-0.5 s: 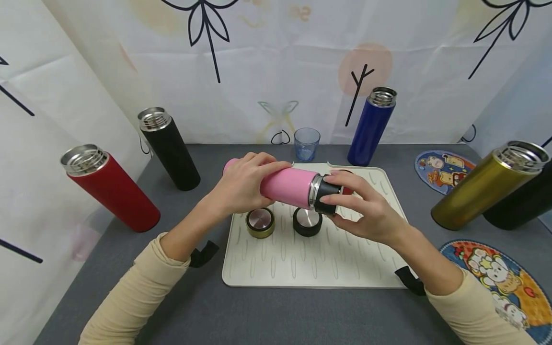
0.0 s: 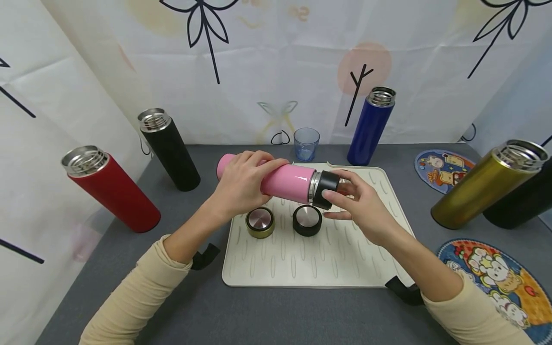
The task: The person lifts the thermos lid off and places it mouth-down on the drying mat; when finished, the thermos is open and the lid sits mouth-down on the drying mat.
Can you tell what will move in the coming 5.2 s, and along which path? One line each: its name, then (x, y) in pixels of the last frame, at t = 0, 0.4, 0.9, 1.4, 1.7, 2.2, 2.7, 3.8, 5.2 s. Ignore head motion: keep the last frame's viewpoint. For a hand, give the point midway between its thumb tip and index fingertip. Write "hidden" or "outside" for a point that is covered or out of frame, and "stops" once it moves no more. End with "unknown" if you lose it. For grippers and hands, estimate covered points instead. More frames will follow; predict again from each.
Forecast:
pink thermos: (270, 177) (270, 177) (271, 175) (270, 176) (270, 177) (265, 162) (247, 141) (223, 136) (225, 135)
black thermos lid: (327, 190) (330, 187) (334, 184) (333, 189) (338, 188) (337, 190) (341, 195) (350, 217) (353, 218)
left hand: (277, 180) (276, 179) (276, 177) (276, 179) (272, 178) (264, 164) (244, 146) (222, 134) (222, 133)
right hand: (326, 181) (328, 184) (333, 187) (331, 194) (336, 191) (338, 193) (343, 194) (347, 215) (348, 219)

